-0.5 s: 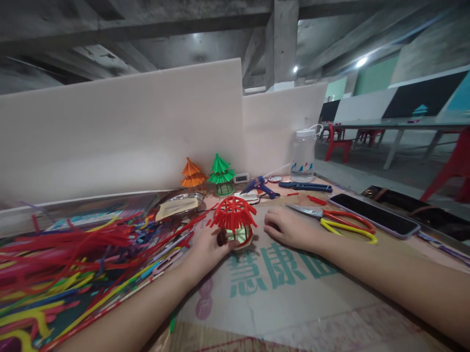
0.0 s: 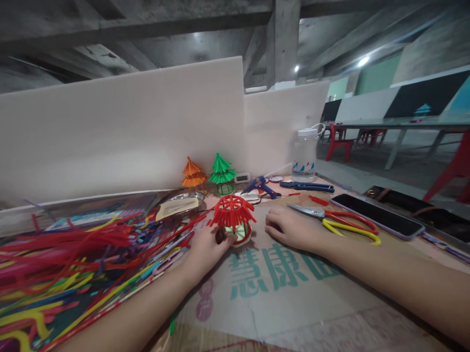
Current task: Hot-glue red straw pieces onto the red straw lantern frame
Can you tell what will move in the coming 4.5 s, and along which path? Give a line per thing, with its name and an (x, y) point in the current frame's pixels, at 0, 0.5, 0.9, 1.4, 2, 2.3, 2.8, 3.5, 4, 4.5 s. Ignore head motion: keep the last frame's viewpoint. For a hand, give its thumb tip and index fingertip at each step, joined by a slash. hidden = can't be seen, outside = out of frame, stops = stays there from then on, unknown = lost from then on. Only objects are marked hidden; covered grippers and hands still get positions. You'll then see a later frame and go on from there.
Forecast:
red straw lantern frame: (234, 218) (238, 217) (245, 218) (244, 221) stops
right hand: (266, 227)/(270, 231) (260, 231)/(258, 234) (254, 235)/(255, 245) (255, 235)/(259, 242) (256, 237)/(256, 241) (256, 238)/(256, 243) (259, 236)/(262, 238) (261, 241)/(260, 244) (277, 203)/(275, 194) (260, 194)/(262, 188)

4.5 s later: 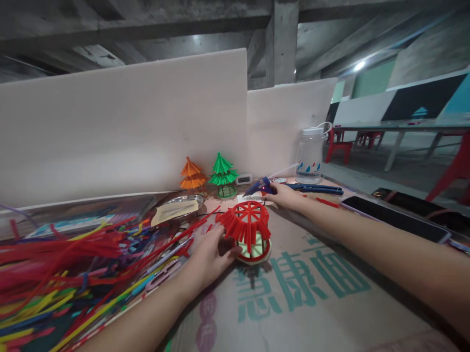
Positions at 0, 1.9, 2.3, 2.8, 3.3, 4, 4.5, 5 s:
red straw lantern frame: (248, 230) (234, 222) stops
blue hot glue gun: (263, 186) (300, 234) (295, 235) (294, 237) (295, 236) (295, 234) (299, 227) (296, 234)
left hand: (241, 246)/(235, 238) (229, 238)/(229, 221) (230, 238)/(229, 223) (227, 238)/(225, 226) (228, 239)/(225, 229) (229, 237)/(225, 228) (229, 240)/(230, 221) (230, 238)/(231, 225)
right hand: (264, 196)/(266, 190) (279, 243)/(283, 232) (279, 245)/(281, 236) (279, 245)/(280, 237) (278, 246)/(279, 236) (278, 243)/(280, 234) (280, 238)/(282, 230) (278, 243)/(280, 234)

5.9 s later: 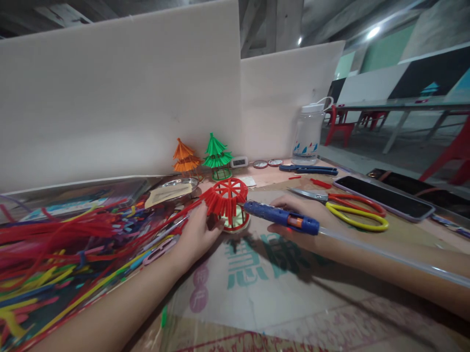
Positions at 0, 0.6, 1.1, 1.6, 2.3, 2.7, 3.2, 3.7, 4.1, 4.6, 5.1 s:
red straw lantern frame: (228, 202) (229, 203) (229, 204) (232, 206) (227, 202) (218, 198) (221, 199) (225, 202) stops
blue hot glue gun: (281, 217) (281, 216) (284, 210) (274, 174) (291, 197) (279, 220) (279, 218) (277, 212) stops
left hand: (223, 218)/(224, 204) (222, 218)/(224, 203) (223, 219)/(224, 204) (227, 219)/(232, 211) (227, 217)/(225, 202) (221, 213)/(222, 206) stops
right hand: (268, 225)/(267, 215) (267, 225)/(267, 213) (267, 220)/(270, 209) (266, 180)/(273, 181) (274, 210)/(280, 202) (263, 232)/(269, 226) (262, 228)/(266, 215) (261, 224)/(264, 212) stops

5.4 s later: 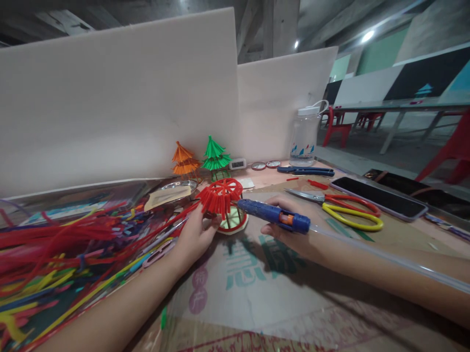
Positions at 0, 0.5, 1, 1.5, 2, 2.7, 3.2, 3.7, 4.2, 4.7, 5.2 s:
red straw lantern frame: (224, 203) (224, 203) (229, 209) (232, 208) (230, 208) (224, 205) (225, 206) (231, 209) (228, 209) (229, 208) (233, 208)
blue hot glue gun: (273, 214) (287, 194) (251, 171) (261, 191) (255, 193) (252, 171) (253, 171) (249, 172) stops
left hand: (220, 215)/(220, 207) (220, 214)/(221, 208) (224, 219)/(225, 210) (225, 220)/(225, 211) (225, 219)/(226, 210) (221, 213)/(220, 208) (221, 214)/(221, 208) (225, 221)/(227, 211) (225, 223)/(226, 207) (225, 222)/(225, 208) (222, 225)/(229, 212)
right hand: (258, 227)/(261, 217) (273, 204)/(275, 194) (248, 180)/(255, 178) (266, 186)/(263, 172) (262, 192)/(251, 188) (256, 178)/(257, 173) (260, 183)/(259, 174) (259, 177)/(257, 175) (238, 219)/(230, 202) (239, 215)/(232, 201) (256, 190)/(251, 190)

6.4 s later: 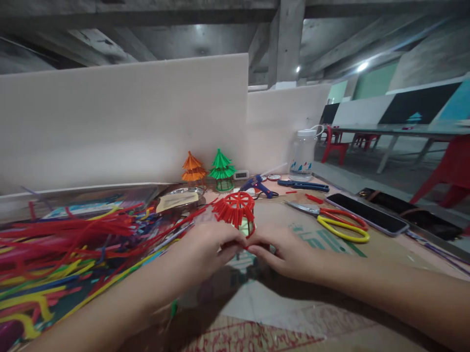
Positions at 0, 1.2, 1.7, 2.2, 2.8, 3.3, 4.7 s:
left hand: (237, 245)/(246, 251) (234, 235)/(230, 232) stops
right hand: (249, 249)/(246, 252) (260, 232)/(263, 237) (258, 227)/(265, 232) (254, 233)/(249, 211) (255, 230)/(248, 214) (254, 234)/(247, 214) (255, 227)/(247, 210)

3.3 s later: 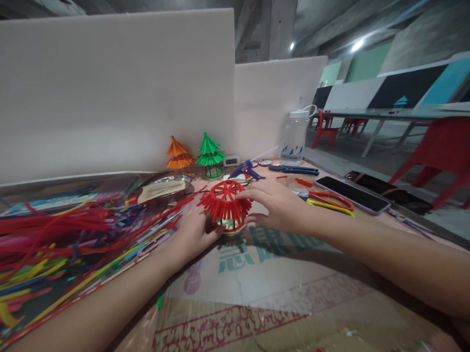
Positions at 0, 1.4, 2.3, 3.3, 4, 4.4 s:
left hand: (222, 224)/(221, 222) (222, 225)/(222, 221) (220, 219)/(220, 210) (221, 216)/(220, 203) (220, 220)/(222, 211) (221, 221)/(221, 213)
right hand: (243, 220)/(235, 201) (243, 213)/(235, 197) (245, 209)/(237, 184) (243, 221)/(236, 200) (242, 217)/(233, 203) (240, 221)/(234, 205)

